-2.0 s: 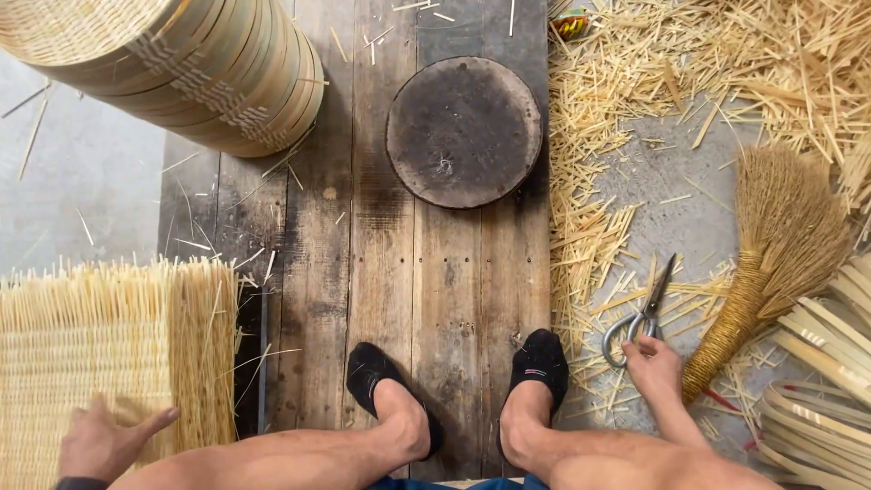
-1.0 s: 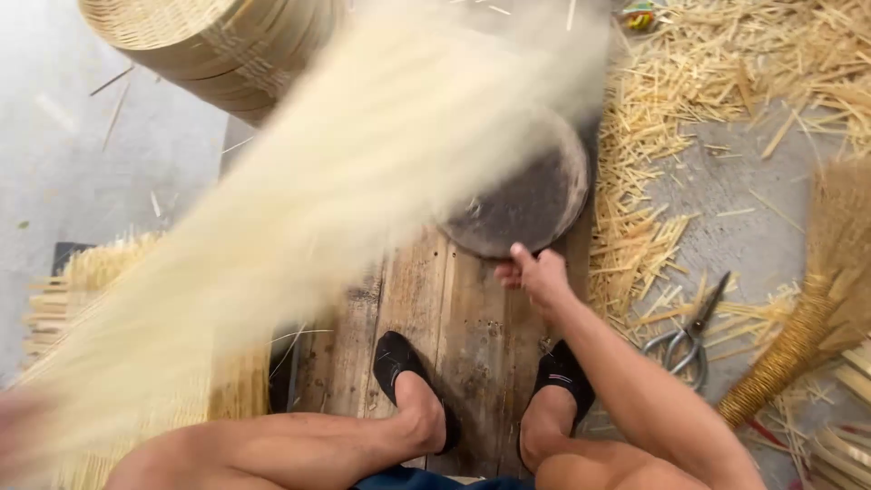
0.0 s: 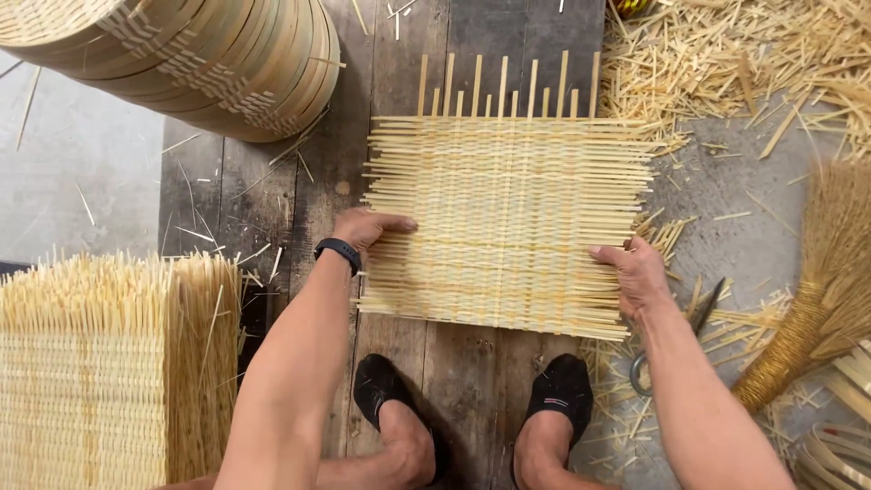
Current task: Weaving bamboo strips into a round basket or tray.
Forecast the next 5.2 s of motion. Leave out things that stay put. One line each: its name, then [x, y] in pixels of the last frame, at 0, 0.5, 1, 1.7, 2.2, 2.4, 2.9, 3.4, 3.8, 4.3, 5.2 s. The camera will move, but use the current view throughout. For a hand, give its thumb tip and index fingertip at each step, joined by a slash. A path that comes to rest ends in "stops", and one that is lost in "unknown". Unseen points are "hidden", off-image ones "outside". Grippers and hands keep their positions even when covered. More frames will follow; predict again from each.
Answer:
woven bamboo mat: [504, 222] [503, 251] [507, 248] [518, 257] stops
bamboo hoop: hidden hidden hidden hidden hidden outside [695, 284] [588, 298] [579, 229] [563, 264] [588, 337]
left hand: [410, 219]/[396, 219] [412, 261]/[405, 259] [439, 264]/[388, 202] [488, 349]/[524, 278] [482, 357]/[515, 281] [484, 354]/[521, 278] [491, 171]/[526, 193] [425, 212]/[446, 239] [410, 197]/[425, 228] [377, 183]/[397, 223] [455, 246]/[490, 239]
right hand: [592, 244]/[600, 233] [595, 282]/[597, 264] [585, 281]/[591, 262] outside outside outside outside [782, 235]/[755, 202] [820, 247]/[801, 199] [750, 273]/[738, 240] [734, 262]/[853, 198]

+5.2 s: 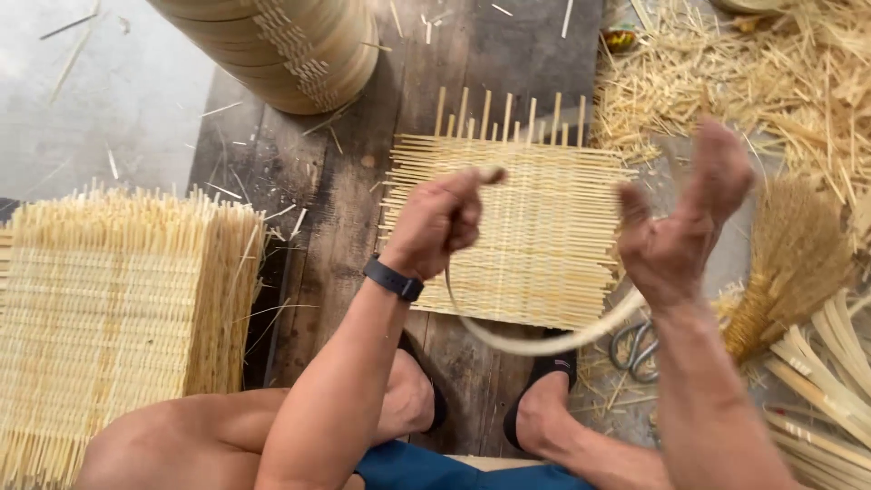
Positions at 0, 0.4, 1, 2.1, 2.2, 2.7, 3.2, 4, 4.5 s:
woven bamboo mat: [510, 231] [510, 231] [510, 231] [510, 231] [510, 231] [510, 231] [510, 231] [510, 231] [491, 210]
bamboo hoop: [558, 238] [600, 332] [544, 171] [500, 184] [494, 208] [477, 233] [475, 234] [473, 238] [491, 226]
left hand: [462, 162]/[487, 163] [514, 150]/[500, 239] [431, 152]/[461, 169] [383, 169]/[405, 163] [391, 185]/[397, 181] [392, 223]/[392, 214] [392, 227]/[389, 222] [388, 227]/[386, 223] [485, 149]/[483, 138]
right hand: [657, 170]/[726, 132] [502, 236]/[559, 225] [653, 154]/[664, 146] [604, 206]/[609, 191] [582, 218]/[586, 206] [555, 233]/[560, 226] [553, 238]/[560, 232] [551, 240]/[557, 235] [442, 308]/[447, 252]

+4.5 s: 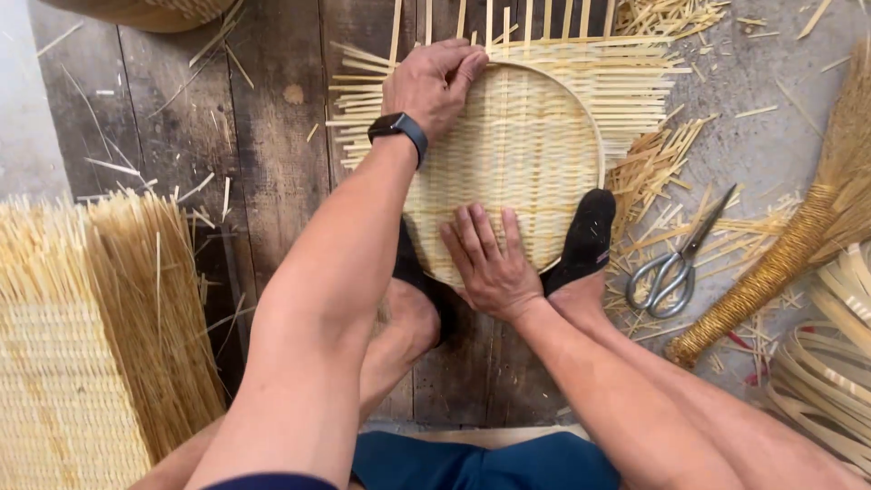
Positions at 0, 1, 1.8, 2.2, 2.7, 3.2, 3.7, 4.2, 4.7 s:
metal scissors: [679, 259] [679, 259] [679, 259] [679, 259] [679, 259] [679, 259] [624, 268] [629, 280] [578, 192]
round dark wooden mold: hidden hidden hidden hidden hidden [485, 176] [476, 205] [464, 190] [475, 180]
woven bamboo mat: [501, 166] [479, 183] [476, 203] [471, 178] [459, 196] [486, 176] [476, 205] [465, 190] [476, 180]
bamboo hoop: [501, 174] [476, 195] [475, 205] [471, 179] [459, 196] [486, 176] [476, 205] [465, 190] [476, 180]
left hand: [485, 64]/[480, 43] [473, 76]/[459, 90] [391, 99]/[395, 124] [334, 147]/[335, 151] [339, 168]/[360, 172] [343, 125]/[389, 132] [524, 169]/[424, 153] [509, 221]/[429, 142] [517, 206]/[438, 136]
right hand: [447, 286]/[446, 223] [530, 73]/[541, 86] [573, 101]/[568, 123] [819, 168]/[825, 181] [546, 195]/[556, 205] [630, 184]/[590, 178] [593, 296]/[631, 293] [600, 294]/[614, 307] [564, 216]/[603, 205]

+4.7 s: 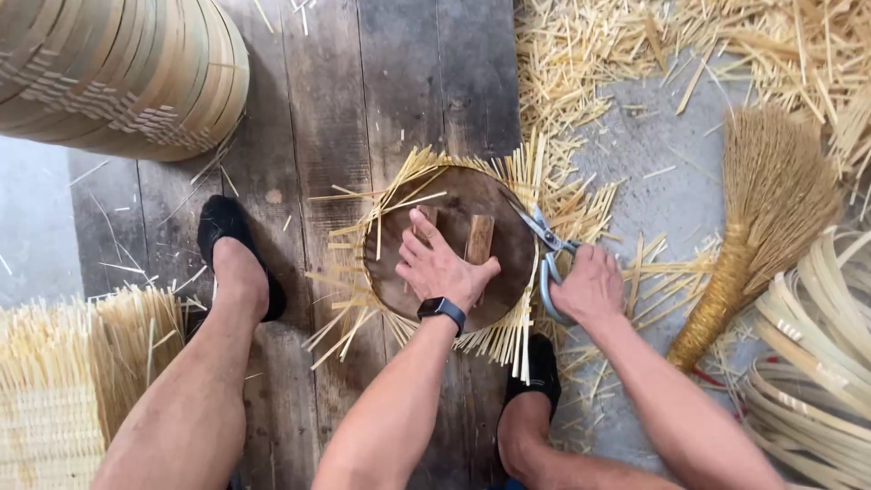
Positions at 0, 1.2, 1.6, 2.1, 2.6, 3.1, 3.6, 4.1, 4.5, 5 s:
metal scissors: [550, 248] [570, 240] [570, 235] [562, 236] [558, 241] [560, 237] [553, 232] [541, 218] [551, 235] [561, 233]
round dark wooden mold: [449, 248] [471, 265] [474, 255] [467, 252] [459, 258] [462, 257] [464, 261] [462, 260] stops
woven bamboo mat: [449, 248] [460, 269] [460, 259] [456, 257] [451, 262] stops
bamboo hoop: [449, 248] [460, 269] [460, 259] [456, 257] [451, 262] stops
left hand: [494, 266]/[409, 214] [479, 309]/[451, 211] [493, 303]/[450, 215] [496, 304]/[438, 221] [478, 318]/[448, 221] [492, 258]/[408, 217] [495, 280]/[444, 209] [485, 305]/[464, 218] [486, 291]/[418, 214] [502, 281]/[426, 212]
right hand: [547, 270]/[585, 255] [585, 245]/[597, 241] [591, 248]/[599, 242] [581, 250]/[590, 243] [570, 244]/[586, 238] [568, 241]/[588, 226] [586, 229]/[591, 230] [564, 241]/[580, 219] [596, 241]/[591, 243] [573, 243]/[596, 236]

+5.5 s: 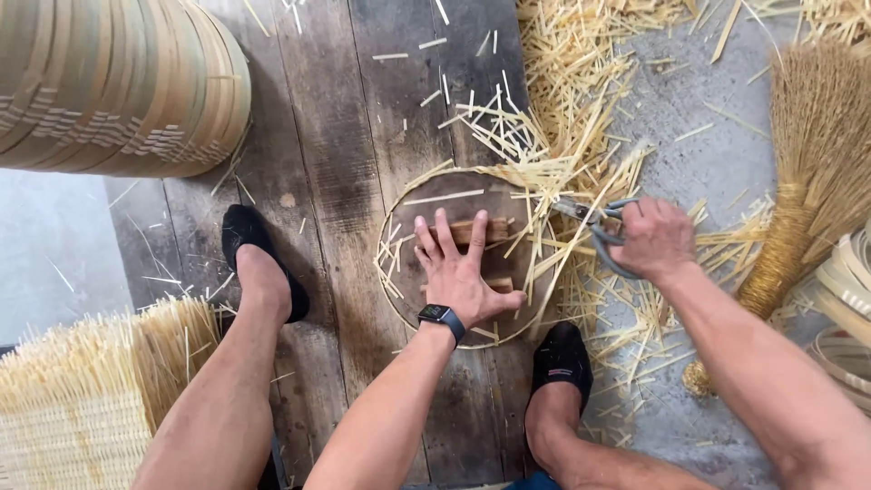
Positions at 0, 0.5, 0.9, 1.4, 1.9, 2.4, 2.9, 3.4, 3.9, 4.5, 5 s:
metal scissors: [588, 218] [573, 215] [581, 202] [567, 214] [569, 205] [673, 343] [734, 166] [680, 248] stops
round dark wooden mold: [470, 257] [462, 265] [457, 266] [457, 263] [458, 263] [459, 254] [489, 256] [489, 256] [491, 259] [476, 264] [477, 261]
left hand: [520, 299]/[482, 210] [497, 327]/[500, 231] [507, 320]/[497, 228] [513, 282]/[443, 218] [511, 306]/[464, 218] [503, 276]/[474, 193] [561, 276]/[611, 247] [552, 153]/[548, 127] [532, 202]/[521, 197] [410, 210]/[402, 206] [395, 272]/[393, 280]
right hand: [599, 222]/[630, 225] [584, 228]/[613, 217] [609, 225]/[625, 216] [603, 225]/[610, 224] [602, 216]/[610, 222] [686, 359]/[695, 354] [697, 199]/[732, 218] [640, 276]/[660, 264] [556, 262]/[560, 260] [552, 287]/[557, 284] [554, 288]/[563, 288]

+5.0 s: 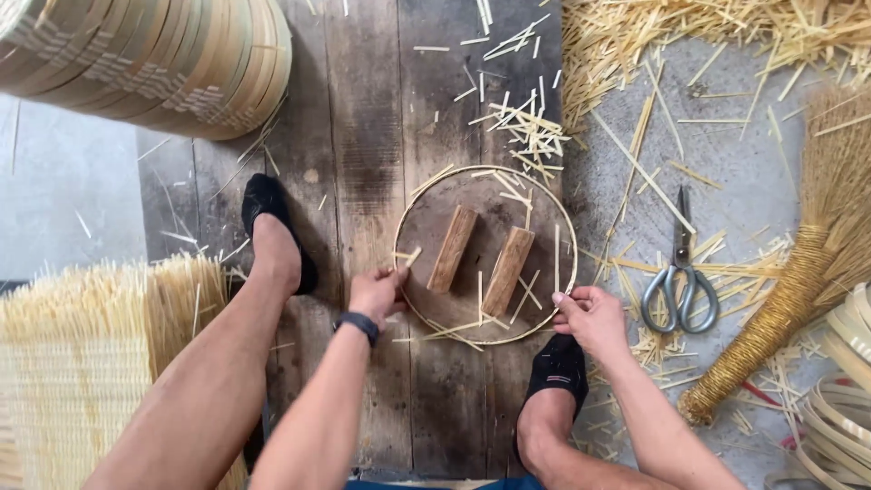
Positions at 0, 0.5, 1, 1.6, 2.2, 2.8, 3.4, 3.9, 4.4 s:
round dark wooden mold: [486, 255] [498, 223] [498, 225] [516, 207] [537, 258] [528, 258] [495, 290] [448, 336] [448, 336]
woven bamboo mat: [486, 255] [499, 222] [498, 225] [510, 161] [543, 189] [413, 187] [499, 224] [507, 198] outside
bamboo hoop: [486, 255] [499, 222] [498, 225] [513, 167] [546, 198] [413, 187] [499, 224] [507, 198] outside
left hand: [403, 258]/[400, 266] [453, 291]/[449, 294] [436, 269]/[412, 270] [434, 220]/[414, 175] [498, 233]/[490, 178] [287, 126]/[320, 154] [463, 168]/[441, 152] [483, 308]/[508, 274] [91, 31]/[113, 29]
right hand: [557, 293]/[565, 296] [571, 274]/[577, 270] [568, 267]/[597, 249] [496, 220]/[519, 189] [539, 262]/[533, 226] [549, 294]/[551, 270] [540, 344]/[537, 335] [543, 336]/[545, 334] [553, 335]/[553, 330]

